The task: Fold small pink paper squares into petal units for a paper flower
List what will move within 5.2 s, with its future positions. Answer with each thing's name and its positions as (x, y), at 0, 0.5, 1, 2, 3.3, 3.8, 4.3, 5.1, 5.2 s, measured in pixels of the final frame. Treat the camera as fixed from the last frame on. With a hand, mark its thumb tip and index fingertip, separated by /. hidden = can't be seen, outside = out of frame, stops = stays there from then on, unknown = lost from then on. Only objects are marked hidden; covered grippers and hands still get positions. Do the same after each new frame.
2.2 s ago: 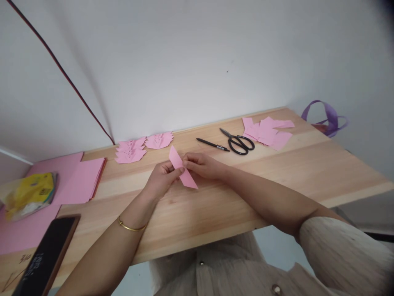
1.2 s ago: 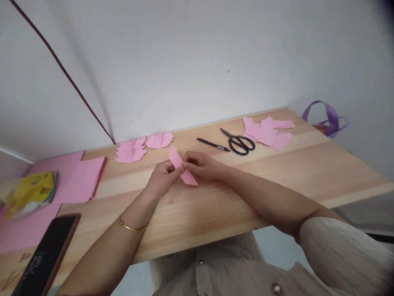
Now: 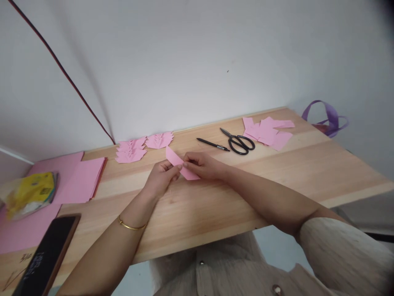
folded pink paper piece: (182, 166) (182, 165) (183, 167) (180, 162) (178, 158) stops
right hand: (185, 165)/(189, 169) (185, 165)/(190, 169) (184, 167)/(189, 170) (188, 171)/(186, 168) (185, 160)/(187, 161) (185, 159)/(188, 163) (184, 158)/(187, 163) (184, 160)/(187, 156) (184, 160)/(187, 156)

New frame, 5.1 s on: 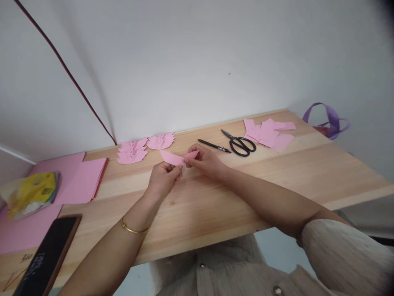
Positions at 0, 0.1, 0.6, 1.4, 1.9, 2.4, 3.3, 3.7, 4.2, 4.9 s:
right hand: (186, 161)/(189, 158) (186, 161)/(188, 157) (185, 164)/(186, 160) (186, 164)/(187, 171) (186, 163)/(191, 170) (185, 164)/(188, 167) (186, 161)/(190, 165) (186, 163)/(192, 166) (184, 166)/(189, 168) (186, 160)/(185, 158)

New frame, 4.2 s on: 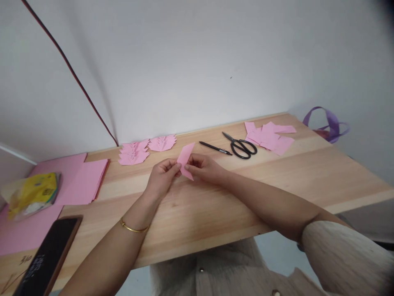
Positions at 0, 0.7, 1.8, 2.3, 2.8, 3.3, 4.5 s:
folded pink paper piece: (184, 160) (179, 162) (189, 171) (189, 173) (189, 175) (190, 172) (189, 170)
left hand: (182, 165)/(181, 167) (183, 167)/(181, 168) (183, 172)/(186, 173) (181, 176)/(188, 176) (181, 178)/(187, 178) (185, 180)/(190, 179) (192, 186)/(189, 183)
right hand: (186, 168)/(191, 170) (188, 162)/(187, 160) (190, 171)/(189, 162) (191, 169)/(190, 169) (189, 170)/(190, 170) (193, 169)/(190, 170) (194, 172)/(193, 164)

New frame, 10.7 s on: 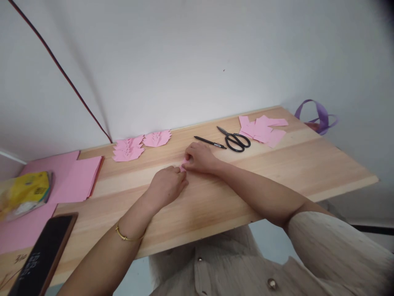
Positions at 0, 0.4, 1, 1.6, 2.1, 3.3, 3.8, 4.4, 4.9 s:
folded pink paper piece: (183, 166) (183, 166) (184, 165) (176, 154) (183, 159) (181, 167) (181, 166) (181, 167) (182, 171)
left hand: (187, 181)/(183, 180) (186, 181)/(183, 181) (183, 173)/(179, 176) (178, 162)/(176, 165) (177, 160)/(177, 164) (176, 162)/(176, 164) (175, 159)/(178, 163) (176, 159)/(176, 166) (180, 162)/(180, 168)
right hand: (185, 166)/(188, 160) (185, 162)/(187, 159) (190, 163)/(189, 161) (185, 157)/(187, 155) (182, 165)/(180, 165) (183, 168)/(180, 165) (184, 166)/(180, 164) (185, 153)/(184, 161) (184, 163)/(187, 167)

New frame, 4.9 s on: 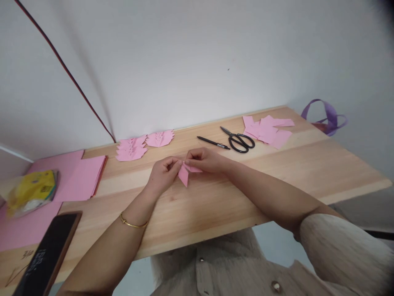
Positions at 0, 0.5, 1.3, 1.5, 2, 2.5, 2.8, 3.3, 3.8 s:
folded pink paper piece: (185, 171) (186, 172) (186, 162) (187, 159) (185, 156) (185, 161) (186, 162) (184, 160) (183, 161)
left hand: (184, 163)/(184, 168) (185, 163)/(184, 169) (180, 159)/(179, 164) (182, 161)/(181, 166) (185, 167)/(183, 173) (188, 177)/(190, 174) (189, 179)/(188, 177) (189, 179)/(190, 175) (190, 178)/(190, 178)
right hand: (187, 163)/(190, 167) (187, 163)/(191, 168) (186, 166)/(183, 156) (187, 162)/(185, 151) (190, 160)/(187, 153) (191, 164)/(184, 157) (191, 157)/(187, 150) (189, 163)/(187, 162) (188, 168)/(186, 168)

